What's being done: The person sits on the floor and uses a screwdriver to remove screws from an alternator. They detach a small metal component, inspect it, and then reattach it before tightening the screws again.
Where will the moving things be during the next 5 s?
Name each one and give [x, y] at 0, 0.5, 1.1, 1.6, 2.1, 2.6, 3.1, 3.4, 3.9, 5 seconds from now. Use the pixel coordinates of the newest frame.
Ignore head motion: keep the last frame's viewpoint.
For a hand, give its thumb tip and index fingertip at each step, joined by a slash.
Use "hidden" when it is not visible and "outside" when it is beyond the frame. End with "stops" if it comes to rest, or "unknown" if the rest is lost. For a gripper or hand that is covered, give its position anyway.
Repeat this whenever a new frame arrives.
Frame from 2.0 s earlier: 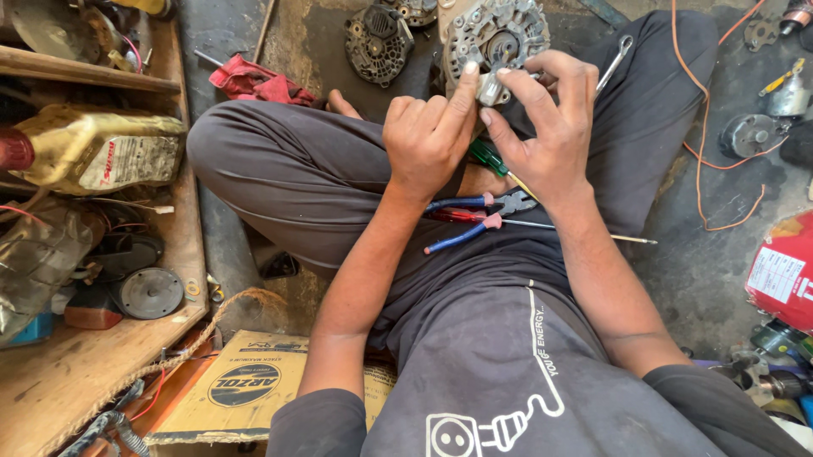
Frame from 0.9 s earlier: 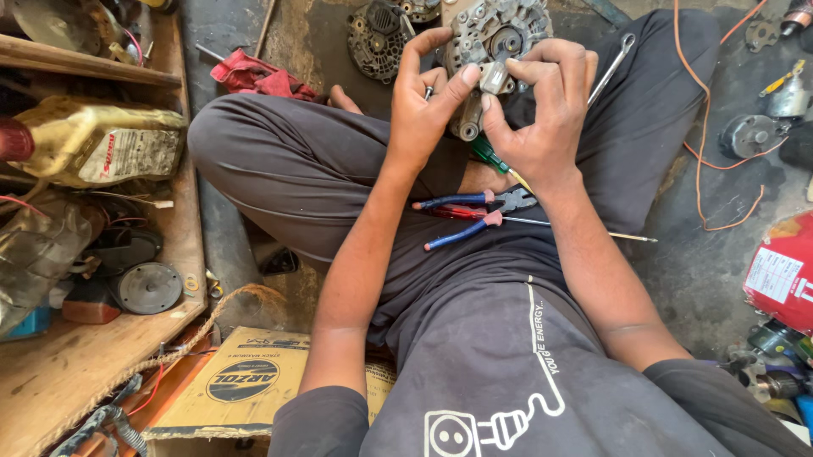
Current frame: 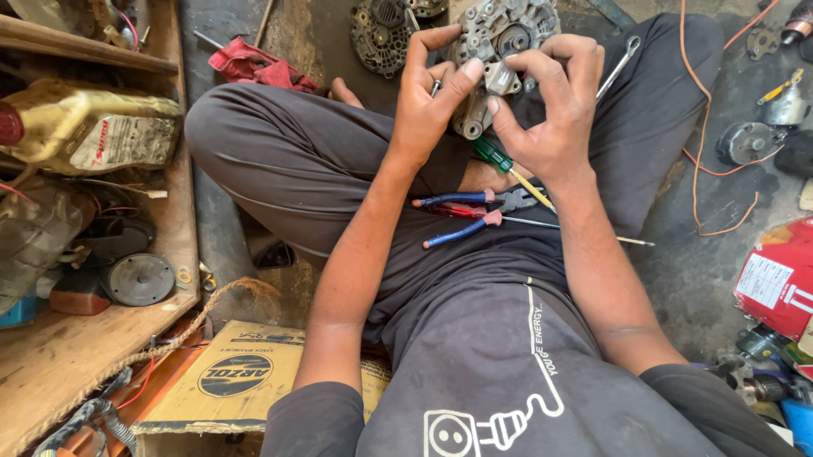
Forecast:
small metal screw: hidden hidden hidden hidden [567, 68] [529, 78] [516, 83] [517, 80] hidden hidden
small metal screw: [436, 88] [438, 87] [441, 86] [441, 86] hidden hidden hidden hidden [439, 99] [489, 57]
left hand: [472, 69]/[458, 33] [442, 55]/[452, 33] [385, 52]/[455, 25] [400, 68]/[454, 29] [508, 102]/[509, 43] [500, 103]/[509, 43] [507, 99]/[508, 43] [505, 99]/[505, 43] [390, 72]/outside [487, 97]/[481, 42]
right hand: [486, 94]/[510, 53] [505, 101]/[530, 68] [457, 118]/[456, 104] [457, 119]/[449, 100] [575, 82]/[588, 60] [533, 92]/[539, 79] [519, 94]/[525, 74] [520, 86]/[523, 66] [501, 93]/[516, 75] [490, 65]/[496, 47]

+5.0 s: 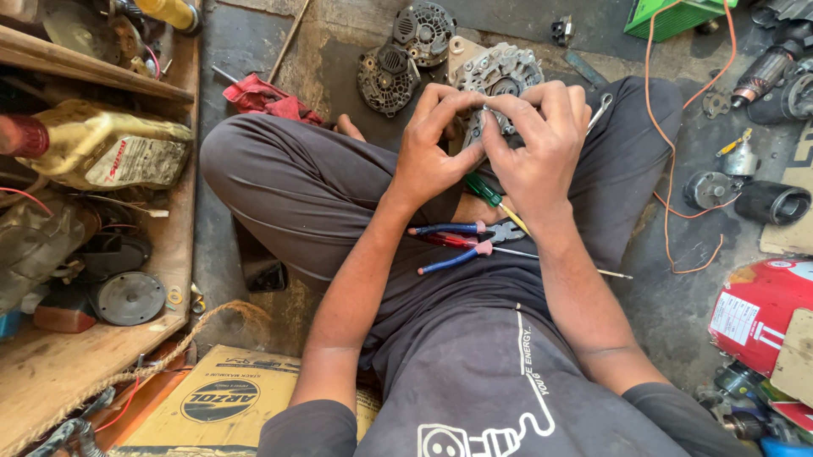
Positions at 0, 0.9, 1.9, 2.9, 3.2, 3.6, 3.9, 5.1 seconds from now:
silver alternator: [500, 79] [500, 79] [500, 79] [500, 79] [500, 79] [500, 79] [500, 79] [501, 97]
left hand: [482, 143]/[479, 97] [383, 148]/[349, 110] [279, 235]/[237, 209] [237, 237]/[223, 222] [235, 233]/[217, 219] [280, 244]/[214, 219] [213, 214]/[153, 208] [471, 124]/[475, 85]
right hand: [487, 117]/[492, 103] [482, 120]/[492, 110] [519, 147]/[540, 119] [505, 140]/[511, 119] [506, 138]/[518, 119] [509, 138]/[515, 122] [507, 146]/[524, 128] [501, 205]/[504, 189]

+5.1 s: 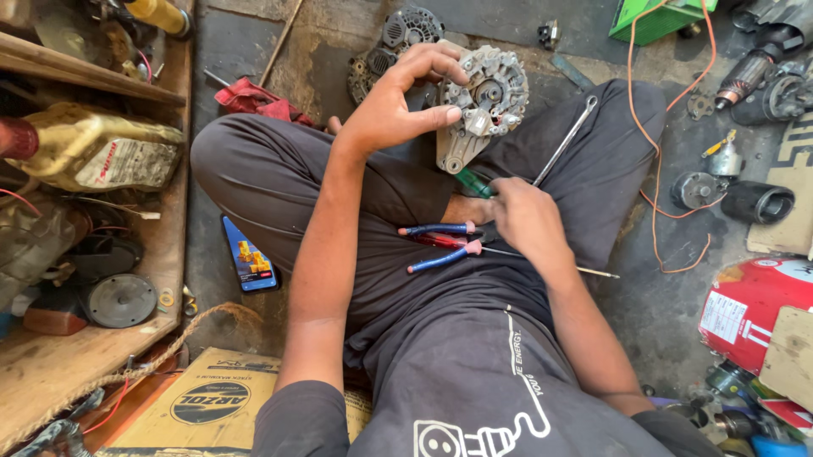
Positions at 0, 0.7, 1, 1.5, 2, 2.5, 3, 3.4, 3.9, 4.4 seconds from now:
green screwdriver handle: [475, 184] [453, 192] [442, 159] [452, 140] [461, 145] [462, 148] [465, 178] [464, 185] [719, 167] [656, 169]
yellow-sleeved screwdriver shaft: hidden [508, 216] [529, 207] [575, 180] [583, 183] [548, 195] [522, 207] [499, 213] [566, 164] [549, 141]
left hand: [456, 120]/[460, 83] [427, 197]/[471, 164] [417, 159]/[419, 143] [424, 138]/[422, 123] [431, 140]/[428, 128] [434, 142]/[430, 128] [452, 181]/[447, 165] [459, 187]/[455, 171] [477, 151]/[480, 92] [498, 146]/[499, 127]
right hand: [489, 202]/[492, 186] [478, 209]/[479, 210] [499, 199]/[515, 200] [645, 201]/[614, 189] [653, 208]/[624, 196] [522, 178]/[532, 166] [497, 201]/[516, 171] [475, 216]/[485, 173] [639, 174]/[652, 148] [597, 165]/[618, 134]

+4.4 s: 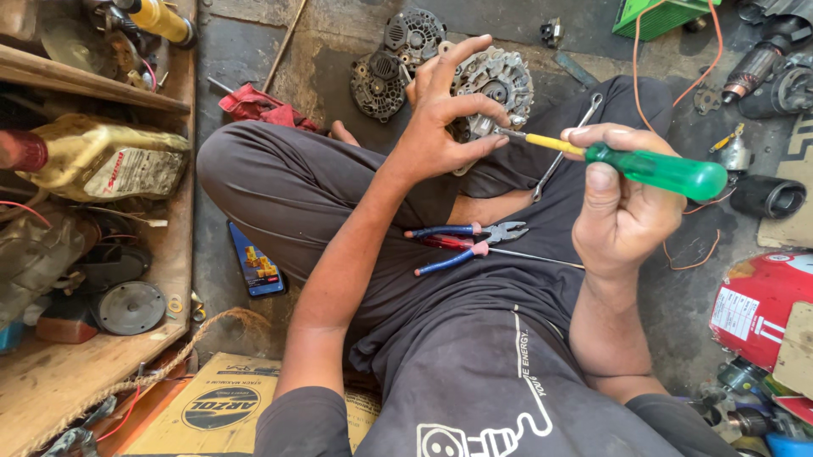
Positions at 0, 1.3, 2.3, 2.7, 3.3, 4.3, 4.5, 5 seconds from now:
green screwdriver handle: [658, 170] [629, 86] [634, 132] [632, 117] [635, 138] [655, 134] [683, 119] [660, 109]
yellow-sleeved screwdriver shaft: [549, 142] [537, 119] [545, 131] [540, 125] [544, 132] [550, 132] [556, 127] [549, 125]
left hand: [499, 146]/[499, 127] [484, 151]/[488, 114] [486, 150]/[488, 112] [485, 150]/[486, 111] [490, 150]/[479, 107] stops
right hand: [598, 166]/[619, 134] [540, 134]/[549, 103] [526, 133]/[567, 109] [534, 126]/[556, 112] [534, 135]/[567, 114] [540, 131]/[574, 114] [549, 134]/[568, 106] [546, 131]/[559, 95]

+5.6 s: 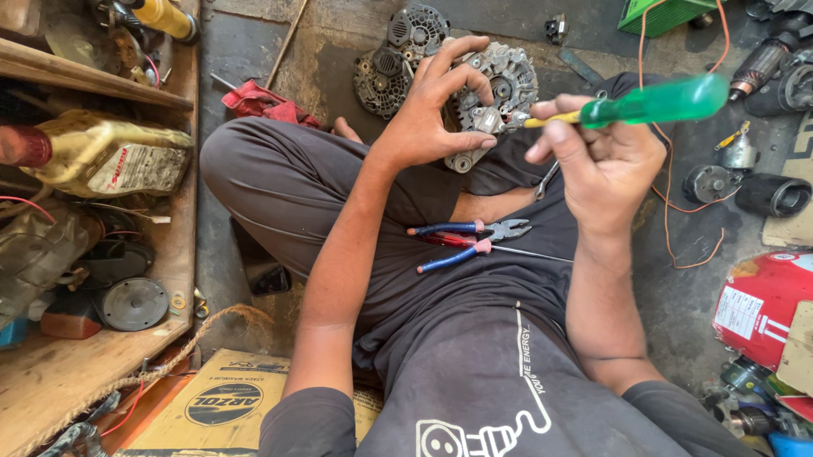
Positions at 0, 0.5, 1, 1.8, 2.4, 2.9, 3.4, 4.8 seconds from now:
green screwdriver handle: [656, 103] [622, 116] [652, 117] [645, 115] [660, 121] [646, 121] [660, 125] [611, 43]
yellow-sleeved screwdriver shaft: [549, 121] [537, 124] [547, 124] [546, 123] [556, 125] [550, 127] [556, 126] [519, 94]
left hand: [494, 148]/[483, 103] [493, 148]/[483, 103] [493, 148]/[483, 103] [494, 148]/[483, 103] [495, 149]/[482, 104] [494, 149]/[483, 102] [493, 150]/[482, 103] [463, 132]/[478, 109]
right hand: [551, 120]/[567, 101] [535, 125]/[554, 104] [542, 123]/[575, 102] [546, 119]/[567, 105] [543, 116]/[587, 113] [537, 118]/[564, 106] [544, 117]/[562, 114] [521, 111]/[521, 80]

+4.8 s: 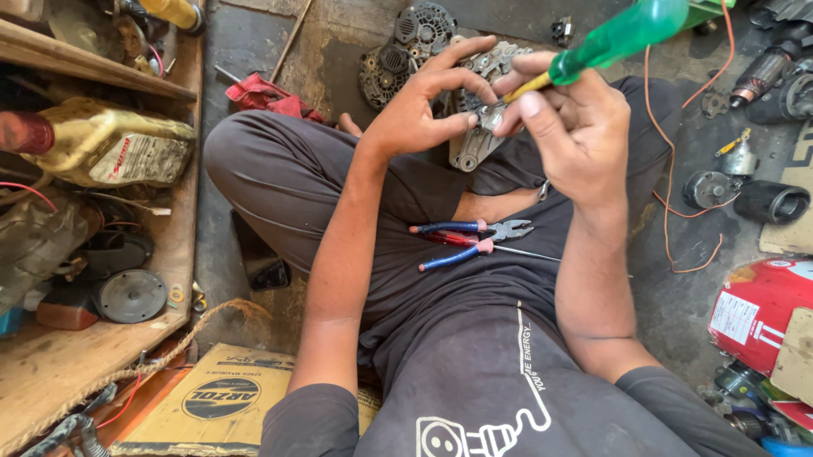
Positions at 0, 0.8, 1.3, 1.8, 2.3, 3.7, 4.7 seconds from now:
green screwdriver handle: [620, 37] [634, 63] [619, 86] [611, 78] [600, 70] [631, 71] [620, 67]
left hand: [467, 127]/[483, 104] [474, 122]/[484, 103] [475, 126]/[485, 101] [479, 128]/[486, 98] [479, 128]/[484, 101] [481, 122]/[485, 104] [478, 124]/[485, 70]
right hand: [527, 104]/[529, 73] [522, 89]/[546, 70] [519, 101]/[550, 85] [518, 94]/[540, 79] [522, 95]/[541, 70] [537, 109]/[535, 80] [535, 114]/[540, 78]

